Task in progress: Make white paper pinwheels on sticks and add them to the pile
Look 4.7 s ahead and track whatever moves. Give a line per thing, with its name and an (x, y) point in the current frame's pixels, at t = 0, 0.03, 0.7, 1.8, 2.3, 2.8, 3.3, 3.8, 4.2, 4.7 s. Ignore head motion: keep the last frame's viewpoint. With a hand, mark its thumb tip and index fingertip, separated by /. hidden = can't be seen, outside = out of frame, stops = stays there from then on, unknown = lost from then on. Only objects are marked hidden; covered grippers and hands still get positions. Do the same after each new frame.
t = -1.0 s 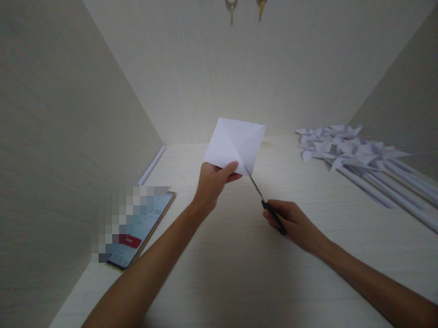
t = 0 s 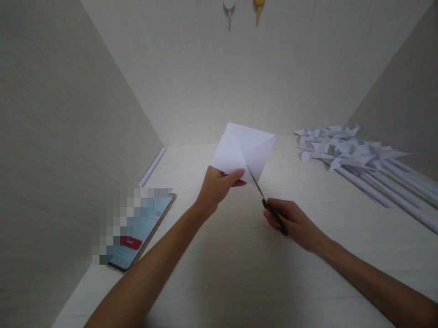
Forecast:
white paper square: (242, 152) (243, 152) (247, 154) (236, 166) (221, 152) (237, 153) (233, 151) (229, 148) stops
left hand: (247, 169)/(243, 166) (247, 170)/(243, 166) (252, 173)/(248, 168) (225, 160)/(226, 159) (215, 152)/(212, 154) (229, 156)/(225, 156) (238, 164)/(234, 160) (234, 161)/(231, 155) stops

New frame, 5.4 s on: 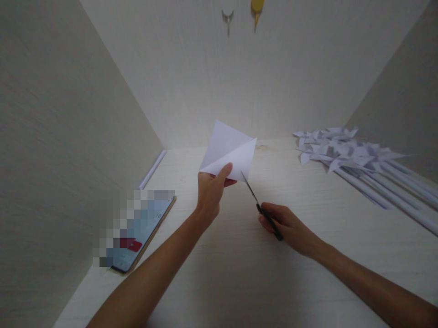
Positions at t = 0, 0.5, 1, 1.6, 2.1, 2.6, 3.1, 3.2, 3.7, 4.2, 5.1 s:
white paper square: (229, 151) (229, 151) (232, 153) (235, 156) (238, 158) (240, 160) (242, 163) (236, 169) (219, 148) (229, 149) (229, 151)
black-handled scissors: (258, 205) (259, 206) (261, 204) (261, 203) (262, 202) (263, 201) (266, 201) (264, 205) (270, 193) (266, 197) (258, 205)
left hand: (233, 164)/(230, 161) (234, 164)/(230, 160) (238, 165)/(236, 163) (241, 169)/(238, 164) (244, 171)/(241, 166) (245, 172)/(242, 167) (234, 168)/(232, 161) (232, 173)/(230, 168) (222, 156)/(217, 161) (234, 162)/(229, 157) (234, 163)/(232, 160)
right hand: (254, 218)/(269, 226) (255, 218)/(272, 227) (256, 217)/(273, 227) (256, 216)/(273, 225) (257, 215)/(274, 225) (257, 213)/(275, 224) (262, 214)/(280, 223) (262, 218)/(280, 226) (265, 205)/(276, 217) unknown

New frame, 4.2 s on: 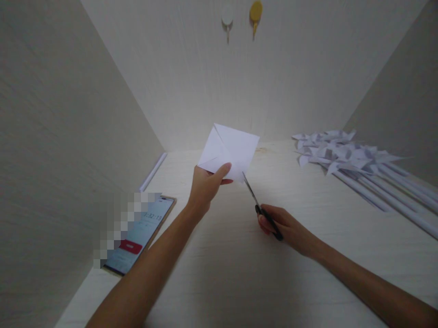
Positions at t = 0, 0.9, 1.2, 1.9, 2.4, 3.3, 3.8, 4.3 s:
white paper square: (229, 152) (229, 154) (229, 154) (230, 155) (230, 155) (236, 157) (239, 160) (245, 163)
black-handled scissors: (266, 199) (258, 207) (258, 206) (258, 207) (259, 206) (261, 204) stops
left hand: (234, 165)/(229, 159) (234, 166)/(231, 163) (234, 166)/(231, 163) (235, 167)/(232, 163) (235, 166)/(232, 163) (240, 170)/(238, 166) (244, 172)/(241, 170) (248, 176)/(245, 172)

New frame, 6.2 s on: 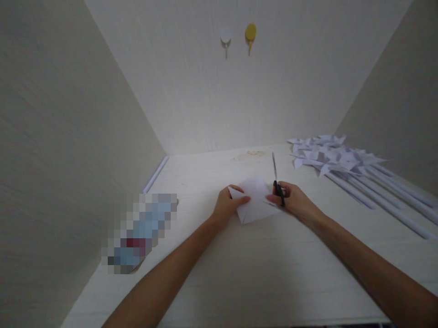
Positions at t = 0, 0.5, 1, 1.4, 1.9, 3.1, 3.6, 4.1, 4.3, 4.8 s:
white paper square: (253, 200) (239, 185) (237, 183) (234, 184) (239, 188) (240, 187) (242, 188) (229, 181) (228, 182) (213, 182)
black-handled scissors: (276, 181) (278, 188) (272, 188) (273, 188) (273, 188) (273, 188) (273, 188) (270, 188) (271, 187) (272, 192)
left hand: (251, 199)/(242, 193) (239, 188)/(232, 181) (237, 186)/(233, 183) (235, 187)/(231, 183) (239, 188)/(235, 185) (242, 190)/(239, 187) (255, 201)/(251, 190) (245, 190)/(244, 196) (242, 189)/(242, 194) (226, 181)/(227, 186)
right hand: (266, 198)/(275, 196) (284, 194)/(288, 191) (282, 192)/(279, 195) (256, 204)/(248, 197) (249, 212)/(246, 210) (249, 209)/(264, 207) (251, 208)/(266, 204) (269, 191)/(270, 191) (276, 189)/(275, 187) (278, 196)/(282, 199)

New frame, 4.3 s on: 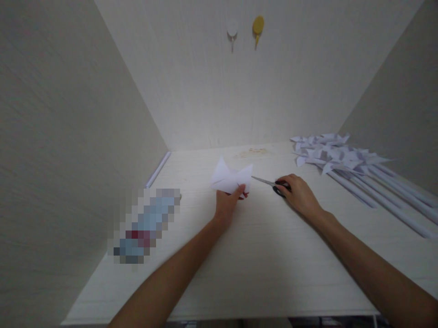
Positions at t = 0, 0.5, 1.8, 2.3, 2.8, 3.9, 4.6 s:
white paper square: (231, 178) (216, 177) (214, 177) (214, 176) (212, 177) (242, 182) (248, 184)
black-handled scissors: (274, 184) (274, 189) (254, 204) (253, 204) (254, 204) (269, 188) (272, 183)
left hand: (245, 184)/(244, 189) (230, 177)/(230, 182) (230, 176)/(232, 180) (230, 177)/(231, 180) (229, 176)/(231, 180) (255, 194)/(252, 198) unknown
right hand: (278, 186)/(277, 185) (280, 193)/(283, 196) (249, 212)/(264, 222) (249, 213)/(266, 222) (249, 212)/(265, 221) (255, 207)/(260, 203) (259, 200)/(265, 196)

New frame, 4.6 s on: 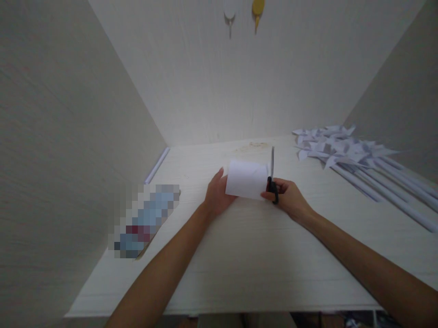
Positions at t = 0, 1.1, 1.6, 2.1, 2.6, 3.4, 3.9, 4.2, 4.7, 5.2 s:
white paper square: (247, 179) (239, 171) (241, 172) (241, 172) (244, 172) (245, 174) (243, 174) (243, 175) (244, 175) (232, 170)

